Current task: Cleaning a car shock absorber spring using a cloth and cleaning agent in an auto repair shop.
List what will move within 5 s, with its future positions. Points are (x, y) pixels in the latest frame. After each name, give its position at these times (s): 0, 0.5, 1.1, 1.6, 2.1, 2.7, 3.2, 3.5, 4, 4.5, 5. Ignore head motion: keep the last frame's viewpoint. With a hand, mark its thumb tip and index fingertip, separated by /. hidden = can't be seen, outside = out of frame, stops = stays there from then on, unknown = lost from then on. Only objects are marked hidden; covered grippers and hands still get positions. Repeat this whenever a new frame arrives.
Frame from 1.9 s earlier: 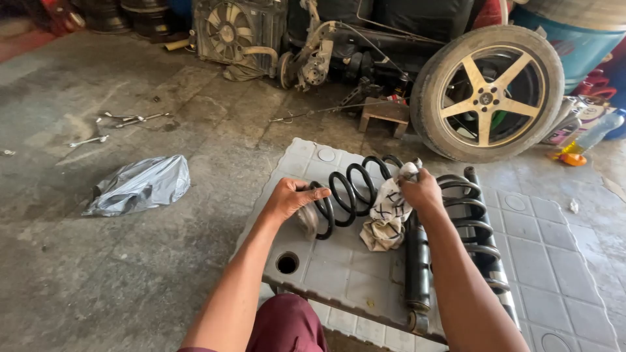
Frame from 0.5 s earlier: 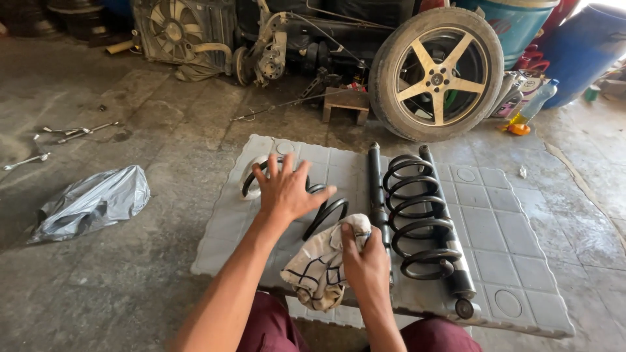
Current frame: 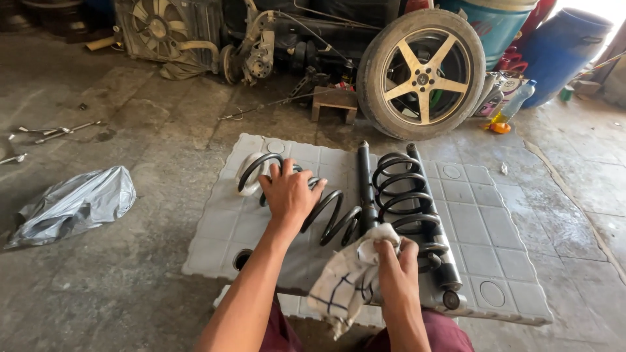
black coil spring with white end sleeve: (305, 200) (304, 194) (306, 195) (308, 198) (305, 197) (306, 195) (306, 199) (317, 193) (315, 196) (317, 197) (312, 197)
white checked cloth: (349, 279) (322, 266) (322, 267) (311, 272) (309, 267) (313, 267) (304, 273) (305, 269) (303, 265) (296, 275) (301, 271)
left hand: (324, 181)/(310, 178) (329, 182)/(306, 178) (332, 184)/(312, 178) (334, 188)/(315, 176) (334, 196)/(321, 177) (336, 194)/(320, 178) (335, 195)/(320, 178) (338, 177)/(321, 181) (345, 205)/(322, 176) (346, 203)/(324, 175) (341, 204)/(321, 176)
right hand: (382, 243)/(386, 243) (355, 224)/(362, 221) (357, 220)/(357, 225) (338, 238)/(346, 235) (332, 243)/(338, 237) (349, 225)/(337, 237) (325, 259)/(335, 249) (333, 242)/(332, 242) (338, 238)/(329, 233) (314, 265)/(324, 263) (328, 238)/(316, 241)

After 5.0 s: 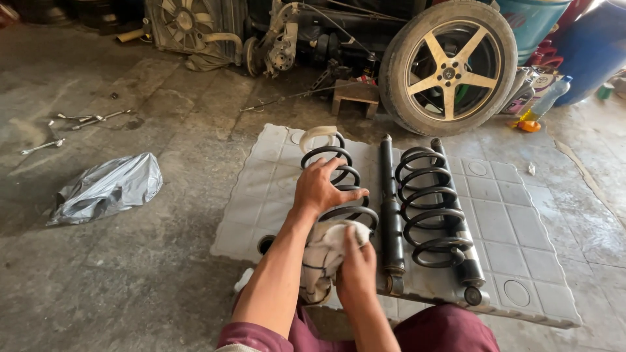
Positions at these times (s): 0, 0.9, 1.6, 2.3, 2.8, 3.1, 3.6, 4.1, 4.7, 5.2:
white checked cloth: (324, 256) (317, 263) (325, 248) (309, 261) (309, 263) (319, 250) (311, 264) (316, 270) (359, 271) (360, 281)
left hand: (366, 193)/(346, 165) (368, 193)/(349, 161) (374, 200)/(357, 159) (365, 199)/(347, 161) (367, 197)/(349, 160) (367, 197)/(350, 160) (368, 198)/(351, 160) (364, 196)/(348, 157) (365, 198)/(356, 157) (370, 199)/(363, 163)
right hand: (351, 226)/(339, 229) (341, 251)/(355, 236) (358, 225)/(348, 224) (327, 257)/(334, 256) (324, 241)/(332, 246) (355, 225)/(340, 236) (325, 253)/(340, 254) (344, 273)/(346, 247) (375, 263)/(367, 235) (354, 261)/(351, 224)

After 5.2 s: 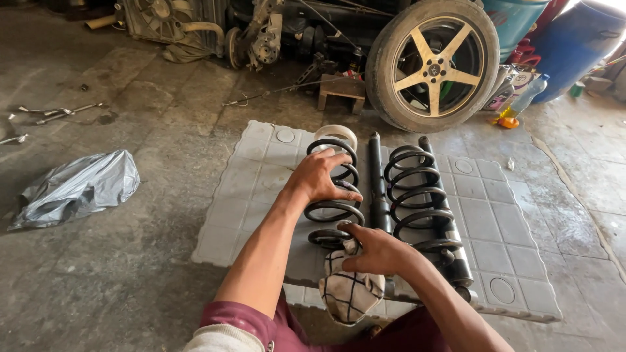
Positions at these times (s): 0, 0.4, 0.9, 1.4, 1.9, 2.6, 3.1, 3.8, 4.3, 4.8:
right hand: (343, 265)/(339, 226) (335, 262)/(330, 228) (339, 258)/(349, 230) (337, 251)/(330, 230) (340, 248)/(339, 233) (340, 255)/(347, 232) (345, 254)/(336, 232) (345, 250)/(339, 233) (349, 254)/(353, 229) (341, 253)/(332, 227)

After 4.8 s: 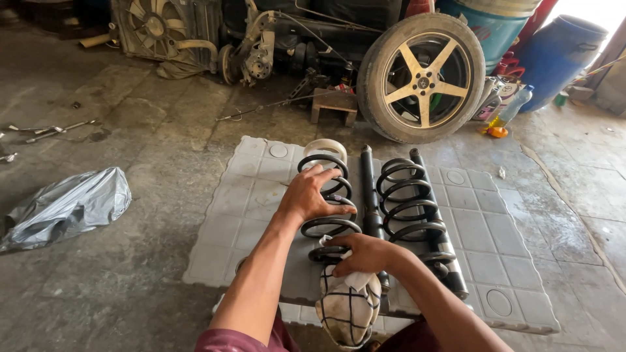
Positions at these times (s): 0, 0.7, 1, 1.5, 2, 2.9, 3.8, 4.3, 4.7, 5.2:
white checked cloth: (348, 302) (349, 303) (348, 301) (347, 301) (347, 300) (348, 301) (344, 305) (349, 300) (357, 274) (343, 288)
right hand: (334, 272)/(325, 244) (341, 280)/(321, 244) (340, 277)/(324, 245) (346, 275)/(326, 247) (345, 277)/(325, 247) (347, 273)/(329, 251) (349, 276)/(348, 247) (361, 235)/(364, 227) (399, 199)/(401, 195) (345, 226)/(345, 225)

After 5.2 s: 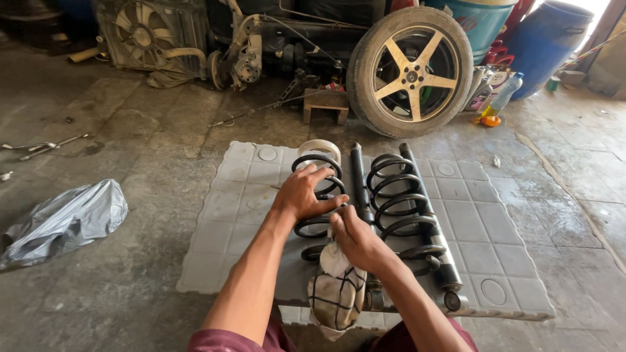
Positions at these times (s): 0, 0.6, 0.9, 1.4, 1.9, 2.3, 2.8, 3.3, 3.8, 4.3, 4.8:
black coil spring with white end sleeve: (319, 202) (315, 201) (301, 197) (297, 203) (295, 206) (298, 203) (293, 207) (290, 203) (295, 200) (301, 198) (300, 199)
white checked cloth: (336, 285) (338, 281) (338, 274) (349, 254) (348, 252) (364, 237) (332, 244) (343, 245) (353, 235) (365, 217) (349, 245)
left hand: (346, 201)/(335, 175) (342, 196)/(328, 173) (325, 183)/(305, 172) (295, 181)/(287, 189) (294, 183)/(287, 190) (294, 180)/(287, 189) (285, 190)/(279, 192) (290, 180)/(283, 189) (298, 182)/(281, 166) (293, 179)/(284, 191) (294, 171)/(286, 184)
right hand: (335, 223)/(336, 222) (338, 196)/(347, 205) (331, 183)/(342, 196) (357, 147)/(370, 161) (321, 199)/(331, 202) (321, 210)/(324, 201) (334, 205)/(328, 206) (309, 216)/(313, 206) (324, 194)/(333, 189) (331, 190)/(329, 190) (317, 217)/(320, 207)

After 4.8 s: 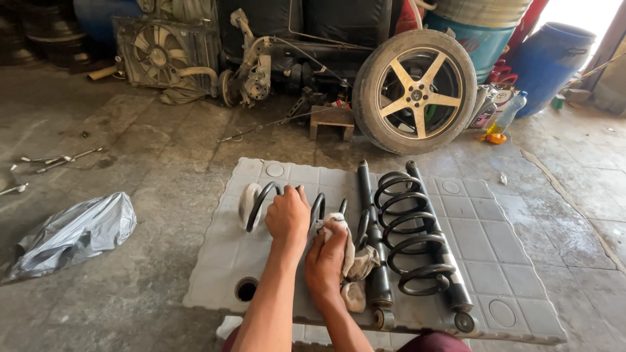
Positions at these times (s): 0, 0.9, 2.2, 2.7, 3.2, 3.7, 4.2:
white checked cloth: (355, 262) (348, 265) (352, 245) (338, 259) (330, 268) (327, 263) (321, 266)
left hand: (301, 188)/(293, 201) (298, 193)/(291, 206) (288, 194)/(291, 214) (291, 209)/(289, 230) (289, 197)/(289, 216) (286, 209)/(287, 226) (311, 208)/(283, 212)
right hand: (323, 233)/(326, 224) (328, 219)/(339, 210) (329, 216)/(342, 201) (342, 177)/(356, 168) (329, 205)/(350, 194) (321, 188)/(334, 199) (323, 196)/(330, 200)

